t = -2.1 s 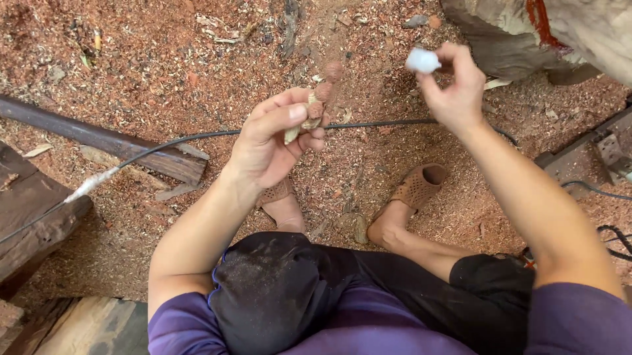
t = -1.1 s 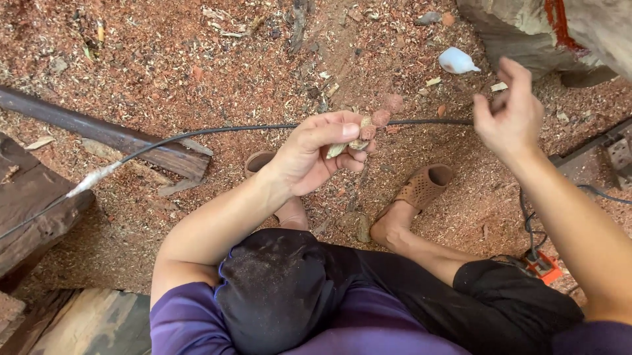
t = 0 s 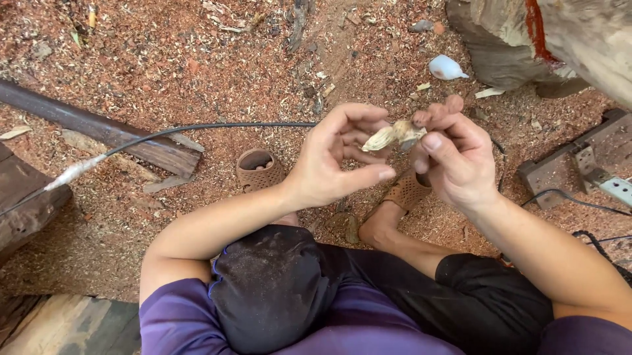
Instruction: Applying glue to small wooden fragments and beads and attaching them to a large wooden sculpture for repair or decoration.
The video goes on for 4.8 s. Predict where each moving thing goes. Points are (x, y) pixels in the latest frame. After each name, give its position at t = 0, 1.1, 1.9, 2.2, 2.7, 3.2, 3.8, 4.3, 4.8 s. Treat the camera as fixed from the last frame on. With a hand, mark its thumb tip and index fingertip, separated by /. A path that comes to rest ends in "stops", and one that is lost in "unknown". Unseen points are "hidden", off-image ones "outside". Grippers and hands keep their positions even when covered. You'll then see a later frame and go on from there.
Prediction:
small white glue bottle: (445, 68) (445, 68) (511, 173) (492, 175) (487, 179) (497, 183) (475, 72) (458, 82) (458, 82)
carved wooden peanut and bead cluster: (405, 130) (385, 133) (395, 129) (398, 128) (396, 129) (397, 135) (330, 128) (323, 118) (330, 122)
left hand: (392, 173)/(386, 110) (371, 150)/(363, 129) (380, 143)/(380, 148) (387, 140)/(388, 148) (390, 143)/(390, 149) (391, 148)/(391, 155) (320, 140)/(309, 118) (311, 122)/(304, 102) (317, 126)/(312, 109)
right hand: (429, 134)/(423, 122) (439, 89)/(468, 55) (504, 190)/(542, 151) (491, 188)/(512, 154) (477, 189)/(495, 152) (494, 198)/(508, 161) (471, 86)/(492, 67) (498, 116)/(509, 88) unknown

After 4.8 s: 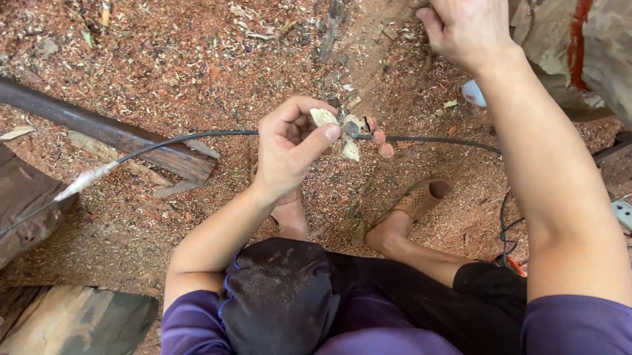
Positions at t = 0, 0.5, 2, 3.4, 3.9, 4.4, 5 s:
carved wooden peanut and bead cluster: (350, 129) (354, 125) (395, 131) (395, 135) (399, 140) stops
left hand: (335, 133)/(331, 115) (340, 130)/(333, 112) (386, 138)/(379, 117) (388, 142)/(381, 122) (394, 151)/(388, 132) stops

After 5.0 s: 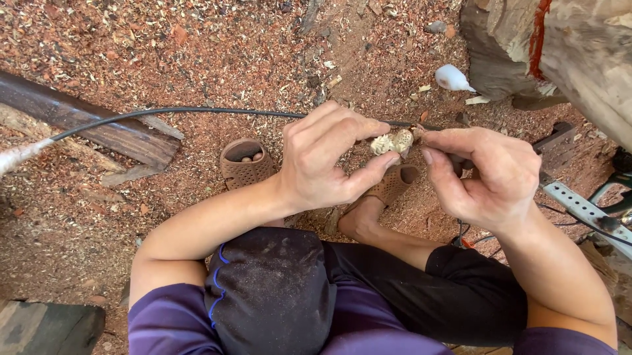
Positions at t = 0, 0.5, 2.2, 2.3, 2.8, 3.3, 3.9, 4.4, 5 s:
carved wooden peanut and bead cluster: (398, 141) (394, 138) (381, 142) (375, 143) (362, 138) (356, 138) (367, 131) (367, 132) (371, 134)
left hand: (392, 152)/(385, 131) (387, 145)/(380, 124) (373, 153)/(363, 129) (367, 149)/(359, 126) (351, 145)/(343, 122) (345, 145)/(336, 124) (356, 138)/(347, 116) (356, 139)/(347, 118) (360, 139)/(352, 121)
right hand: (428, 148)/(433, 138) (423, 144)/(430, 136) (406, 136)/(435, 83) (422, 128)/(445, 82) unknown

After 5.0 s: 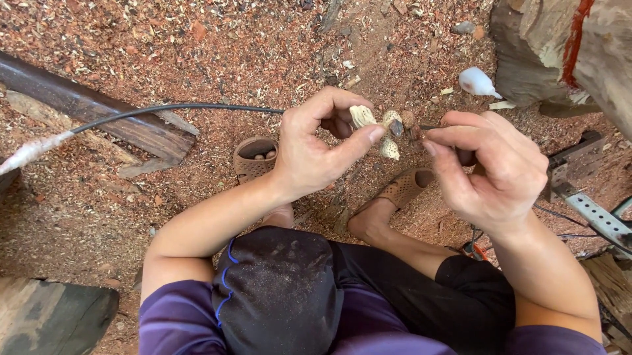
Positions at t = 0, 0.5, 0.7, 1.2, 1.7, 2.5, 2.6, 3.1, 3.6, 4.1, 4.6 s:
small white glue bottle: (477, 82) (477, 82) (477, 82) (477, 82) (477, 82) (524, 172) (513, 183) (495, 182) (487, 178) stops
carved wooden peanut and bead cluster: (390, 127) (391, 133) (393, 134) (393, 137) (390, 139) (392, 141) (393, 141) (399, 144) (399, 148) stops
left hand: (378, 132)/(370, 113) (382, 139)/(375, 119) (382, 141)/(377, 118) (382, 144)/(377, 120) (375, 143)/(374, 121) (383, 148)/(379, 124) (383, 148)/(381, 125) (390, 151)/(386, 130) (391, 154)/(386, 132) stops
right hand: (430, 138)/(437, 135) (423, 139)/(425, 130) (422, 140)/(427, 129) (421, 143)/(427, 132) (479, 138)/(486, 135) (494, 180)/(506, 146) (485, 195)/(498, 158) (472, 195)/(488, 166) (468, 194)/(481, 163) stops

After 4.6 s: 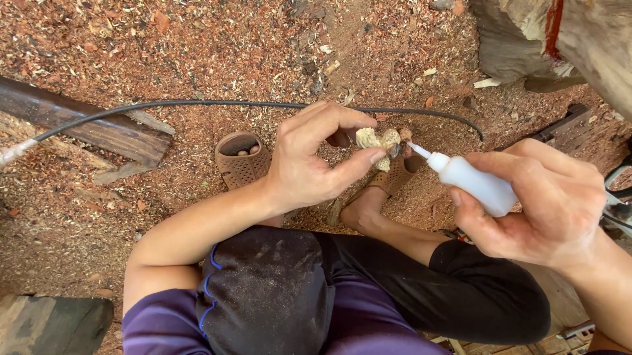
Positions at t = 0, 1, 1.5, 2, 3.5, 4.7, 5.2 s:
small white glue bottle: (476, 183) (479, 186) (477, 185) (489, 178) (497, 76) (483, 70) (482, 38)
carved wooden peanut and bead cluster: (387, 143) (389, 146) (378, 135) (379, 133) (369, 119) (381, 129) (382, 109)
left hand: (379, 151)/(375, 127) (382, 158)/(379, 134) (366, 137)/(359, 122) (364, 134)/(356, 120) (346, 122)/(344, 105) (363, 130)/(363, 124) (355, 101)/(370, 115)
right hand: (464, 185)/(476, 155) (463, 185)/(476, 157) (461, 182)/(475, 152) (476, 177)/(491, 143) (484, 84)/(512, 66) (471, 77)/(492, 61) (470, 45)/(494, 32)

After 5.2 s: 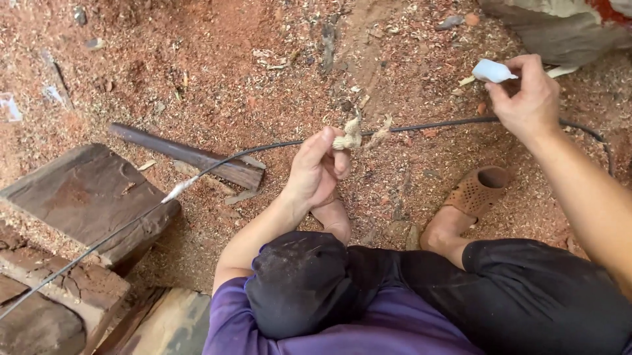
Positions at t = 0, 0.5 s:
small white glue bottle: (493, 71) (474, 69)
right hand: (494, 80)/(512, 64) (474, 84)/(490, 60)

